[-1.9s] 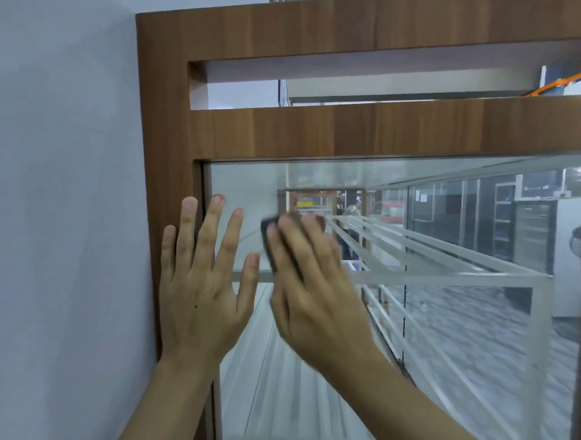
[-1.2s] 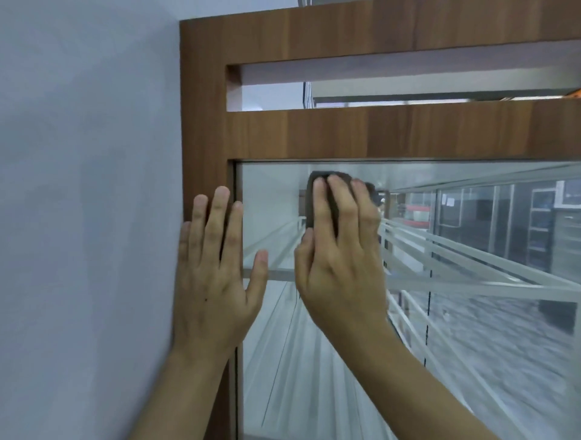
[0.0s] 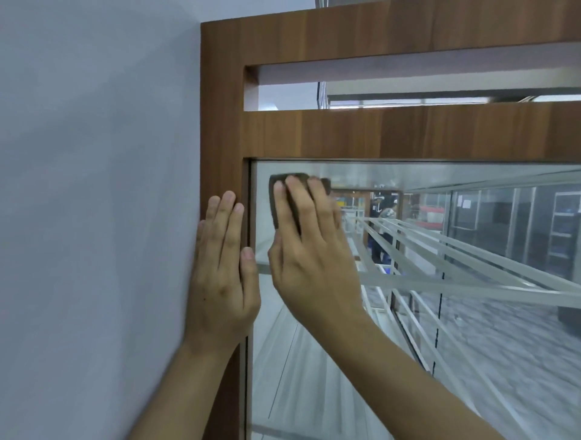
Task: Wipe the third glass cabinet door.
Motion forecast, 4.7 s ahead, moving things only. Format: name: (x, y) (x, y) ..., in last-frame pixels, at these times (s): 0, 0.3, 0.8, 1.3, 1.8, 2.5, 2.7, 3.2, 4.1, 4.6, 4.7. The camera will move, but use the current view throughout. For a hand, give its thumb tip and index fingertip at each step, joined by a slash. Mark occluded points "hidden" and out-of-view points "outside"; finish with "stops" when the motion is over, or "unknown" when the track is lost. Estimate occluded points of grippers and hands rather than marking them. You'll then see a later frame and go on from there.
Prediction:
dark grey cleaning cloth: (296, 203) (281, 189) (278, 319) (273, 358) (273, 380) (335, 299) (292, 404) (377, 417) (430, 431) (432, 364) (438, 311)
left hand: (240, 246)/(234, 204) (235, 253)/(232, 214) (235, 277)/(232, 237) (231, 303)/(230, 260) (251, 299)/(229, 260) (246, 304)/(228, 263) (238, 307)/(225, 266) (296, 351)/(284, 311) (346, 356)/(319, 315) stops
right hand: (284, 230)/(291, 184) (278, 210)/(280, 165) (271, 344)/(270, 298) (267, 380)/(259, 336) (268, 404)/(261, 357) (321, 319)/(332, 274) (291, 431)/(279, 380) (371, 438)/(356, 387) outside/(417, 394) (418, 371)/(432, 328) (416, 327)/(436, 286)

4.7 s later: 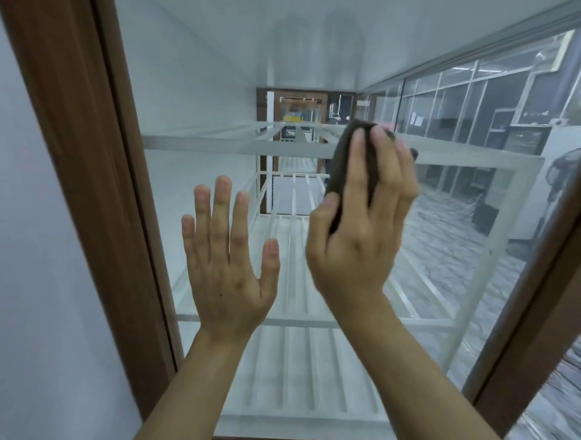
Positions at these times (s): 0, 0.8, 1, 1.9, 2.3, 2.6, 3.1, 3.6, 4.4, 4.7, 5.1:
dark grey cleaning cloth: (365, 171) (450, 223) (387, 268) (388, 286) (399, 282) (490, 192) (464, 273) (479, 314) (502, 270) (492, 283) (449, 382)
left hand: (265, 233)/(231, 190) (326, 258)/(307, 212) (337, 253)/(322, 210) (335, 251)/(318, 210) (334, 251)/(319, 211) (334, 251)/(317, 210) (390, 277)/(385, 234) (390, 279)/(386, 236) (390, 275)/(379, 235) (390, 305)/(383, 266) (380, 386)/(374, 355)
right hand: (340, 192)/(365, 141) (441, 231)/(466, 186) (378, 285)/(383, 242) (376, 304)/(377, 259) (390, 300)/(392, 258) (461, 213)/(482, 161) (447, 287)/(460, 241) (458, 321)/(473, 283) (487, 285)/(512, 245) (481, 296)/(512, 256) (436, 387)/(458, 357)

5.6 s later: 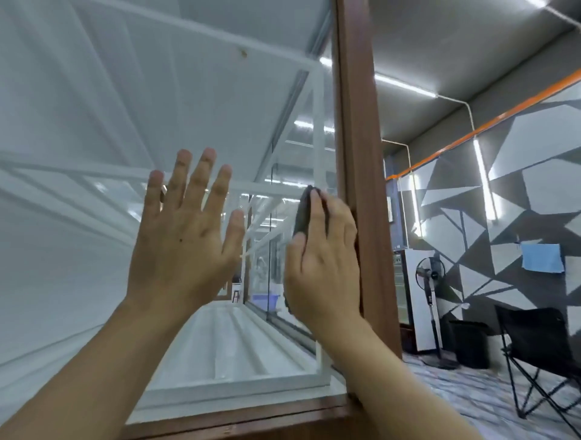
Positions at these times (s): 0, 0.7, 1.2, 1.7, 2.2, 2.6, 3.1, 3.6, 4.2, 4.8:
dark grey cleaning cloth: (310, 227) (300, 299) (308, 285) (305, 247) (306, 211) (304, 268) (289, 215) (246, 200) (152, 288) (262, 243)
left hand: (236, 210)/(221, 163) (236, 210)/(221, 163) (237, 210)/(223, 166) (156, 220)/(144, 174) (158, 220)/(145, 171) (159, 221)/(145, 172) (157, 221)/(142, 169) (108, 221)/(119, 178) (85, 235)/(81, 178) (86, 233)/(80, 176)
right hand: (305, 232)/(318, 195) (284, 313)/(291, 257) (296, 297)/(304, 247) (301, 245)/(314, 206) (305, 206)/(319, 175) (292, 278)/(304, 229) (282, 214)/(304, 181) (233, 196)/(251, 161) (136, 308)/(154, 244) (250, 246)/(260, 211)

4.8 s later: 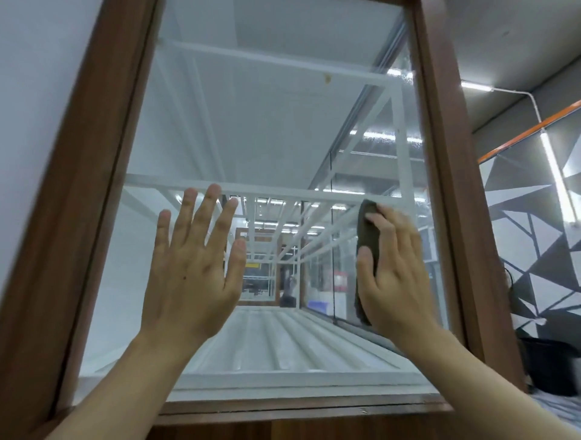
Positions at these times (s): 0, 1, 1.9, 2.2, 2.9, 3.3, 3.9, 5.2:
dark grey cleaning cloth: (372, 247) (286, 201) (243, 211) (281, 208) (230, 269) (215, 272) (233, 199) (158, 230)
left hand: (241, 239)/(230, 194) (187, 250)/(182, 204) (186, 251)/(182, 204) (188, 250)/(184, 204) (158, 252)/(145, 205) (157, 254)/(146, 204) (132, 251)/(120, 199) (85, 246)/(81, 194)
right hand: (365, 249)/(367, 218) (274, 206)/(289, 174) (232, 229)/(248, 187) (272, 216)/(291, 183) (220, 289)/(233, 239) (208, 299)/(218, 243) (217, 209)/(238, 172) (141, 254)/(160, 204)

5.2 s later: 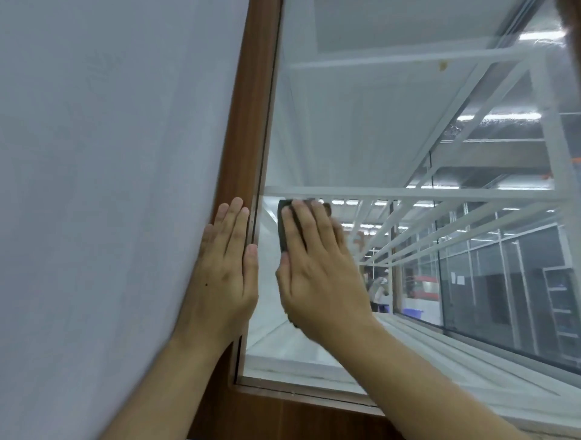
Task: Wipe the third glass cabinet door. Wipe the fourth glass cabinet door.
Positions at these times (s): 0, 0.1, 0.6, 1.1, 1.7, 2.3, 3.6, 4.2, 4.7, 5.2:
dark grey cleaning cloth: (300, 232) (292, 259) (287, 207) (272, 319) (278, 372) (420, 400) outside outside outside outside
left hand: (251, 246)/(244, 204) (250, 246)/(244, 205) (245, 246)/(243, 206) (242, 247)/(240, 209) (242, 271)/(238, 229) (332, 305)/(321, 256) (493, 350)/(488, 321) outside outside outside
right hand: (289, 253)/(298, 210) (285, 284)/(287, 237) (282, 223)/(284, 188) (278, 348)/(251, 312) (276, 396)/(259, 380) (419, 418)/(392, 403) outside outside outside outside

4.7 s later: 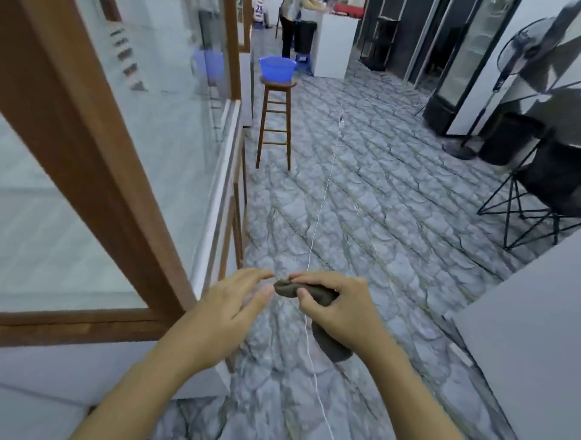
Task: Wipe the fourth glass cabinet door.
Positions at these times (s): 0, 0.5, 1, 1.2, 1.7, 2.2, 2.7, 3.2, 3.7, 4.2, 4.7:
dark grey cleaning cloth: (320, 307) (393, 239) (364, 165) (360, 150) (366, 107) (348, 88) (344, 73) (337, 58) (318, 48) (299, 37) (273, 36)
left hand: (273, 283)/(280, 268) (355, 215)/(347, 214) (343, 145)/(337, 150) (343, 131)/(338, 138) (350, 96)/(346, 102) (333, 79)/(330, 87) (330, 71)/(327, 76) (326, 55)/(323, 60) (307, 46)/(304, 50) (292, 39)/(290, 43) (271, 37)/(266, 42)
right hand: (302, 293)/(290, 282) (380, 228)/(370, 221) (355, 157)/(350, 153) (353, 143)/(348, 140) (359, 103)/(355, 102) (342, 86)/(339, 83) (340, 71)/(337, 70) (333, 56)/(331, 56) (314, 47)/(312, 46) (295, 36)/(293, 37) (270, 35)/(269, 35)

